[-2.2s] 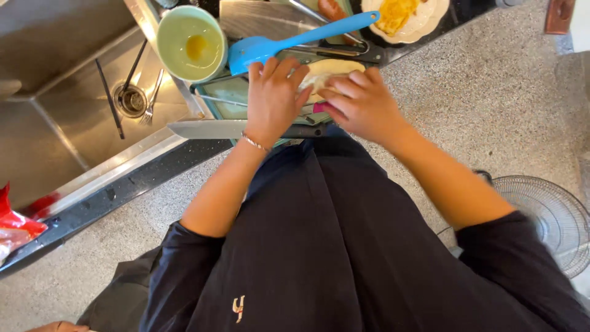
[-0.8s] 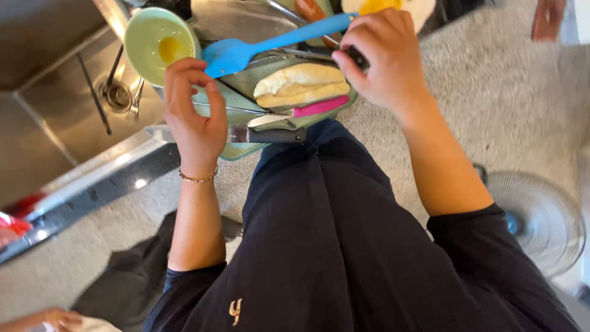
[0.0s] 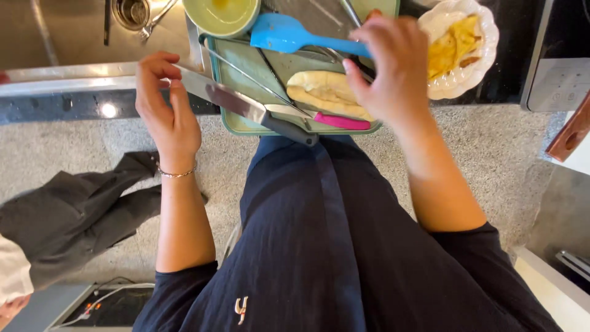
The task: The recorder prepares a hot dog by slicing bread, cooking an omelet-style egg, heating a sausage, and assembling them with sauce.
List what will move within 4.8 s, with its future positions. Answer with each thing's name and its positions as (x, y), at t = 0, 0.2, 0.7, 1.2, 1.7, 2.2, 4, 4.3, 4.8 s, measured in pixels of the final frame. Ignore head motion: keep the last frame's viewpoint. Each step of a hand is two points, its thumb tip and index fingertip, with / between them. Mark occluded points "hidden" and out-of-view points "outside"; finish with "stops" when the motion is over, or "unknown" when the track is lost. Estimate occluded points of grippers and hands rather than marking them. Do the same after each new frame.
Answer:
split bread roll: (327, 94) (327, 94) (327, 94) (327, 94) (327, 94) (327, 94) (327, 94) (327, 94) (338, 85)
blue silicone spatula: (315, 41) (323, 31) (350, 43) (331, 31) (330, 50) stops
metal tongs: (254, 66) (254, 66) (254, 66) (254, 66) (240, 63) (496, 157) hidden (418, 123) (376, 125)
yellow omelet: (454, 46) (454, 46) (454, 46) (454, 46) (454, 46) (454, 46) hidden (325, 89) (318, 91)
left hand: (176, 73)/(177, 66) (165, 55)/(171, 51) (187, 59)/(183, 40) (216, 62)/(205, 32) (203, 61)/(203, 50) (238, 75)/(237, 64) (314, 87)/(320, 70) (290, 85)/(291, 65) (310, 94)/(321, 69)
right hand: (348, 65)/(359, 45) (352, 58)/(364, 23) (378, 57)/(393, 53) (355, 49)/(356, 43) (270, 76)/(268, 55) (492, 171)/(532, 174) unknown

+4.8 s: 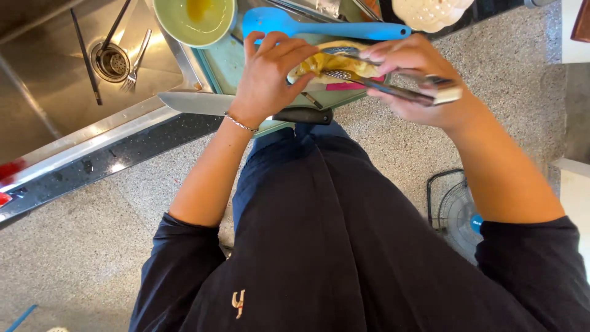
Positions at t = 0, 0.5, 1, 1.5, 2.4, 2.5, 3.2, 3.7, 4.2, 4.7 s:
split bread roll: (334, 61) (343, 64) (343, 65) (347, 62) (344, 66) (344, 68) (351, 66) (342, 65) stops
metal tongs: (392, 77) (417, 101) (410, 115) (397, 110) (406, 98) (407, 97) (412, 88) (400, 83) (396, 88) (382, 89)
yellow omelet: (327, 64) (339, 59) (343, 58) (341, 64) (342, 64) (341, 66) (356, 68) (340, 62) (339, 66) (334, 68)
left hand: (311, 78)/(315, 50) (314, 74)/(315, 60) (317, 68)/(317, 50) (319, 82)/(327, 61) (328, 76)/(328, 69) (328, 77)/(327, 70) (345, 67)/(341, 69) (315, 77)/(321, 67) (309, 73)/(312, 71) (310, 80)/(310, 70)
right hand: (368, 96)/(385, 73) (398, 105)/(425, 88) (388, 124)/(415, 102) (393, 121)/(409, 102) (391, 103)/(408, 83) (392, 99)/(409, 82) (405, 87)/(423, 71) (394, 87)/(413, 70) (380, 95)/(395, 72) (368, 95)/(381, 74)

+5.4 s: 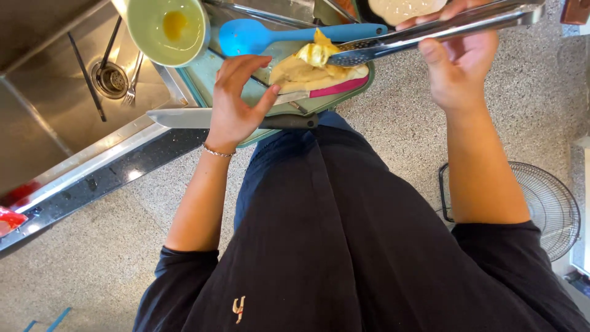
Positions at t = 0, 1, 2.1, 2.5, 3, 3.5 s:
metal tongs: (433, 32) outside (251, 49) stops
yellow omelet: (319, 52) outside stops
left hand: (277, 89)/(269, 61) (180, 104)/(184, 86) outside outside (53, 1)/(68, 3) outside
right hand: (422, 42)/(439, 22) outside outside outside (32, 31)/(42, 27) outside

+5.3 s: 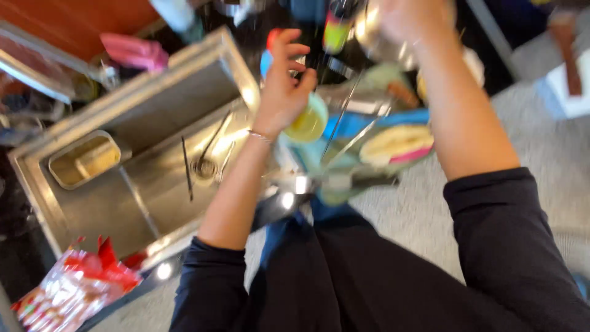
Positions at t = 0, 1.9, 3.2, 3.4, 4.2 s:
dark sauce bottle with red cap: (339, 25) hidden (476, 165) (488, 164) (465, 162)
left hand: (310, 74)/(295, 36) (380, 173)/(375, 158) (373, 186)/(370, 160) stops

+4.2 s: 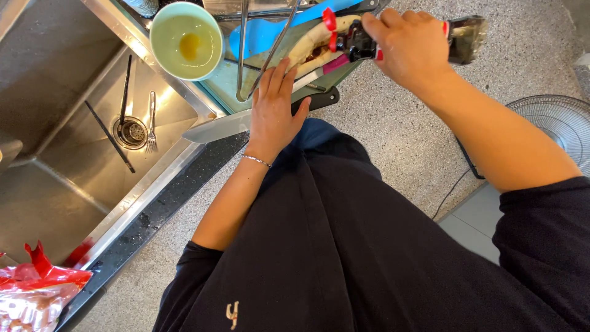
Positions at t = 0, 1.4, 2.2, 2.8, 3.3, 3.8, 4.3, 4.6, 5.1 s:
metal tongs: (260, 46) (260, 46) (260, 46) (260, 46) (260, 46) (260, 29) outside outside outside
dark sauce bottle with red cap: (408, 41) outside hidden hidden hidden hidden hidden hidden hidden
left hand: (308, 102)/(293, 69) (249, 66)/(236, 43) (253, 98)/(248, 92) (269, 79)/(261, 70) (271, 83)/(258, 73) (266, 62)/(261, 59) outside (330, 32)/(325, 18) (295, 54)/(290, 43)
right hand: (380, 55)/(371, 23) outside outside unknown

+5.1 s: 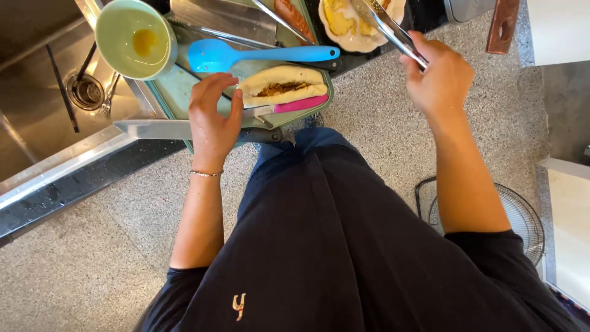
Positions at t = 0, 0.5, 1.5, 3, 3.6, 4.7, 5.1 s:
metal tongs: (392, 30) (348, 72) (355, 94) (308, 94) (304, 97) (396, 47) (348, 36)
yellow omelet: (352, 15) (287, 72) (285, 84) (263, 92) (269, 91) (280, 89) (280, 89)
left hand: (236, 90)/(233, 80) (224, 96)/(219, 86) (268, 98)/(269, 89) (242, 96)/(240, 78) (248, 96)/(251, 73) (262, 96)/(256, 83) (250, 48)/(253, 46)
right hand: (406, 56)/(413, 33) (383, 75)/(377, 56) (384, 103)/(376, 87) (341, 95)/(333, 86) (344, 100)/(334, 91) (407, 80)/(408, 55) (370, 62)/(373, 36)

